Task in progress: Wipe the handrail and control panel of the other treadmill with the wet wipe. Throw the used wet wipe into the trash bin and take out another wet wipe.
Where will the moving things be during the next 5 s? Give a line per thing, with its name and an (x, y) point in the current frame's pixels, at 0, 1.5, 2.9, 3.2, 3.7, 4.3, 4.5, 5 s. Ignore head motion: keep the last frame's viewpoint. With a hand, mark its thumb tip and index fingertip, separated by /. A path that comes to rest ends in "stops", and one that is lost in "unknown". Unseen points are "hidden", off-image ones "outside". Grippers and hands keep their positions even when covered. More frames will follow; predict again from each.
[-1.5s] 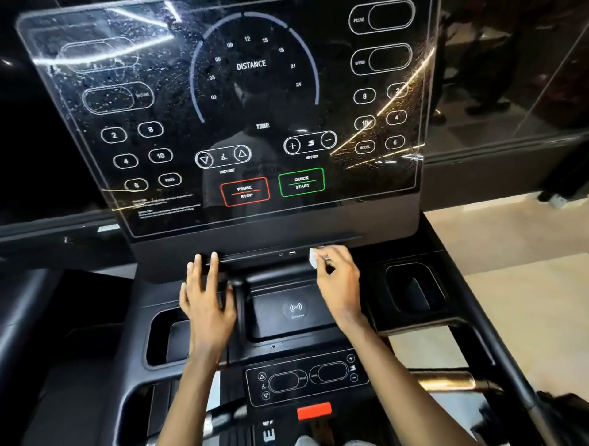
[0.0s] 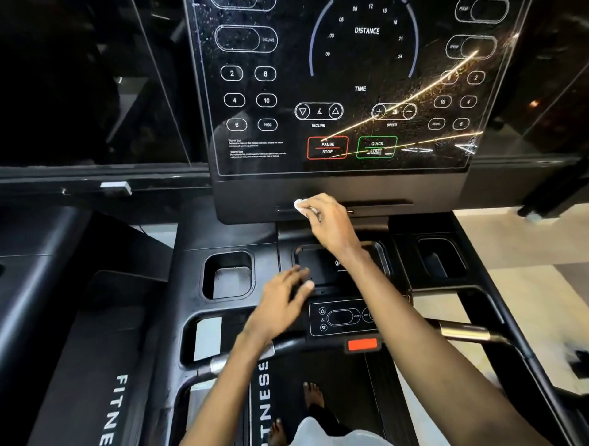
crumpled white wet wipe: (299, 204) (337, 297) (365, 333) (284, 327) (67, 436) hidden hidden hidden
left hand: (312, 287)/(309, 272) (310, 333)/(297, 329) (244, 385)/(218, 358) outside outside unknown
right hand: (310, 213)/(301, 209) (347, 309)/(338, 304) (380, 331)/(356, 326) (271, 355)/(271, 327) outside/(47, 423) unknown

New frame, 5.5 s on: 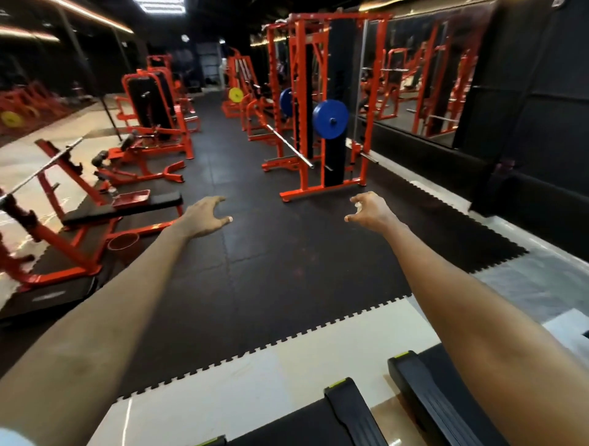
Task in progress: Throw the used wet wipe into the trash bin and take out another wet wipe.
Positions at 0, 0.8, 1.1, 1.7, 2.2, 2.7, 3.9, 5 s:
crumpled white wet wipe: (358, 207) (238, 185) (203, 165) (167, 160) (144, 164) (135, 176) (133, 222) (137, 258)
left hand: (230, 220)/(221, 200) (134, 205)/(120, 192) (102, 181)/(89, 170) (98, 190)/(88, 183) (87, 183)/(77, 178) (85, 182)/(77, 177) (86, 201)/(81, 205) (100, 226)/(97, 227)
right hand: (346, 220)/(352, 202) (225, 187)/(228, 175) (187, 165)/(190, 154) (162, 169)/(163, 161) (137, 169)/(138, 161) (124, 173)/(125, 168) (111, 199)/(111, 199) (120, 218)/(121, 219)

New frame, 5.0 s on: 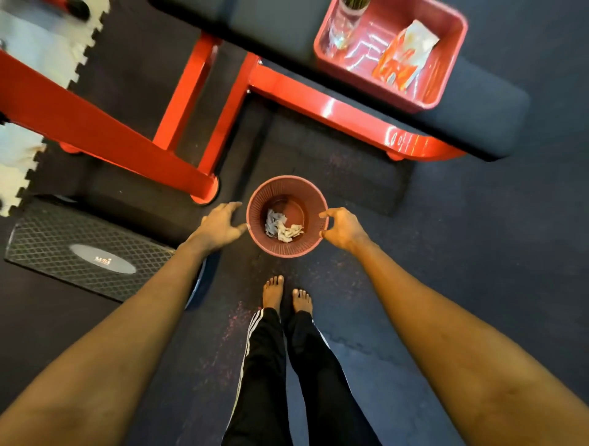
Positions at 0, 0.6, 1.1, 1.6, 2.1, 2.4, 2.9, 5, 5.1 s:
orange and white wet wipe packet: (406, 55) (406, 55) (406, 55) (406, 55) (406, 55) (400, 63) (378, 72) (344, 93) (346, 92)
left hand: (248, 227)/(237, 204) (358, 175)/(326, 146) (416, 111)/(382, 93) (433, 90)/(396, 86) (426, 107)/(396, 107) (409, 110)/(381, 109) (402, 121)/(376, 120) (393, 136)/(369, 135) (393, 137)/(369, 137)
right hand: (322, 237)/(321, 219) (482, 155)/(474, 128) (564, 58)/(543, 38) (541, 10)/(513, 3) (468, 40)/(442, 48) (439, 52)/(410, 63) (409, 55)/(393, 62) (381, 67)/(376, 72) (386, 67)/(386, 70)

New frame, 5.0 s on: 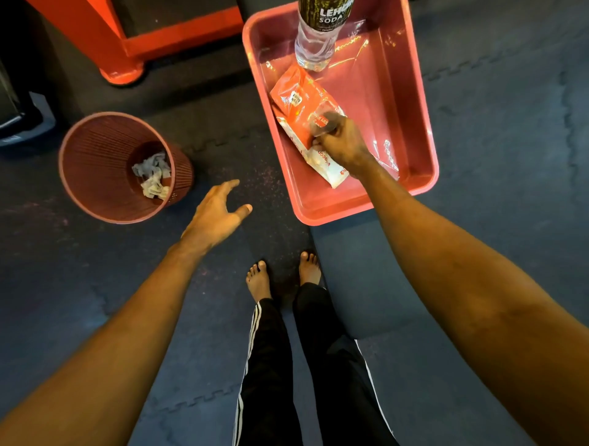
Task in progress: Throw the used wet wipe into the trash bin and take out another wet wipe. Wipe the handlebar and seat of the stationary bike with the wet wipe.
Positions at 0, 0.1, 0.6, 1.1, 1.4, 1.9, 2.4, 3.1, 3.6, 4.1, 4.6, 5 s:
crumpled white wet wipe: hidden (319, 133) (333, 137) (356, 175) (353, 210) (85, 203) hidden hidden hidden hidden hidden hidden
orange and white wet wipe packet: (310, 124) (312, 125) (316, 132) (325, 138) (325, 138) (325, 138) (325, 138) hidden hidden hidden hidden hidden
left hand: (248, 206)/(236, 180) (246, 208)/(234, 181) (242, 213)/(230, 186) (212, 226)/(198, 195) (157, 257)/(142, 218) outside unknown
right hand: (312, 128)/(312, 129) (317, 133)/(315, 136) (319, 139)/(332, 131) (360, 183)/(347, 178) (349, 216)/(344, 209) (36, 281)/(111, 218) unknown

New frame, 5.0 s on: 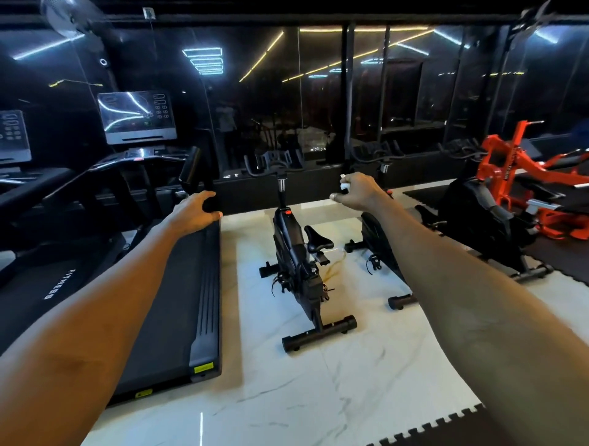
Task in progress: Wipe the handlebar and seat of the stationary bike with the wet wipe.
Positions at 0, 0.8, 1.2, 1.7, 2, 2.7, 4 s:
crumpled white wet wipe: (344, 183) (291, 155) (284, 149) (268, 147) (259, 148) (262, 172) (254, 173)
left hand: (221, 215)/(212, 194) (219, 173)/(212, 162) (223, 167)/(218, 159) (222, 162)/(217, 155) (222, 161)/(219, 155) (247, 174)/(250, 170) (249, 176)/(251, 171)
right hand: (331, 198)/(344, 182) (284, 162)/(292, 154) (277, 154)/(283, 148) (263, 152)/(267, 148) (257, 150)/(260, 148) (263, 172)/(261, 172) (254, 174)/(255, 171)

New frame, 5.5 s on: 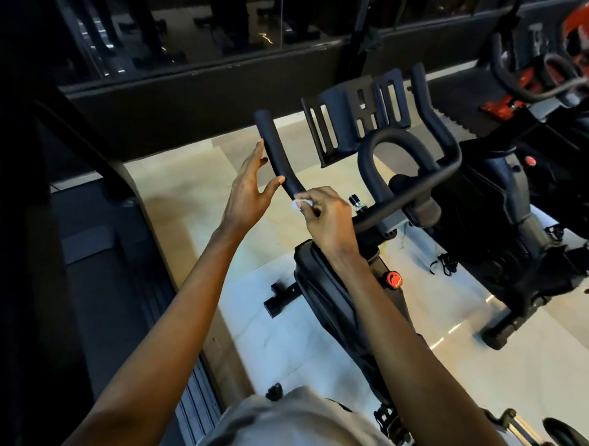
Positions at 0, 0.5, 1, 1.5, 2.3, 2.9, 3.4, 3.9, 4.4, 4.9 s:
crumpled white wet wipe: (302, 204) (292, 182) (282, 159) (278, 146) (262, 122) (260, 126) (267, 143) (274, 142) (305, 200) (345, 219)
left hand: (282, 178)/(259, 140) (272, 158)/(248, 118) (258, 125)/(251, 110) (262, 126)/(255, 112) (245, 109)/(254, 109) (236, 102)/(256, 108) (240, 111)/(254, 111) (264, 131)/(254, 109) (283, 179)/(290, 163) (309, 205)/(311, 191)
right hand: (306, 207)/(301, 200) (297, 183)/(291, 179) (292, 163)/(282, 154) (283, 153)/(278, 139) (275, 124)/(273, 117) (273, 128)/(270, 121) (279, 149)/(274, 138) (282, 142)/(281, 139) (316, 202)/(310, 200) (345, 219)/(340, 209)

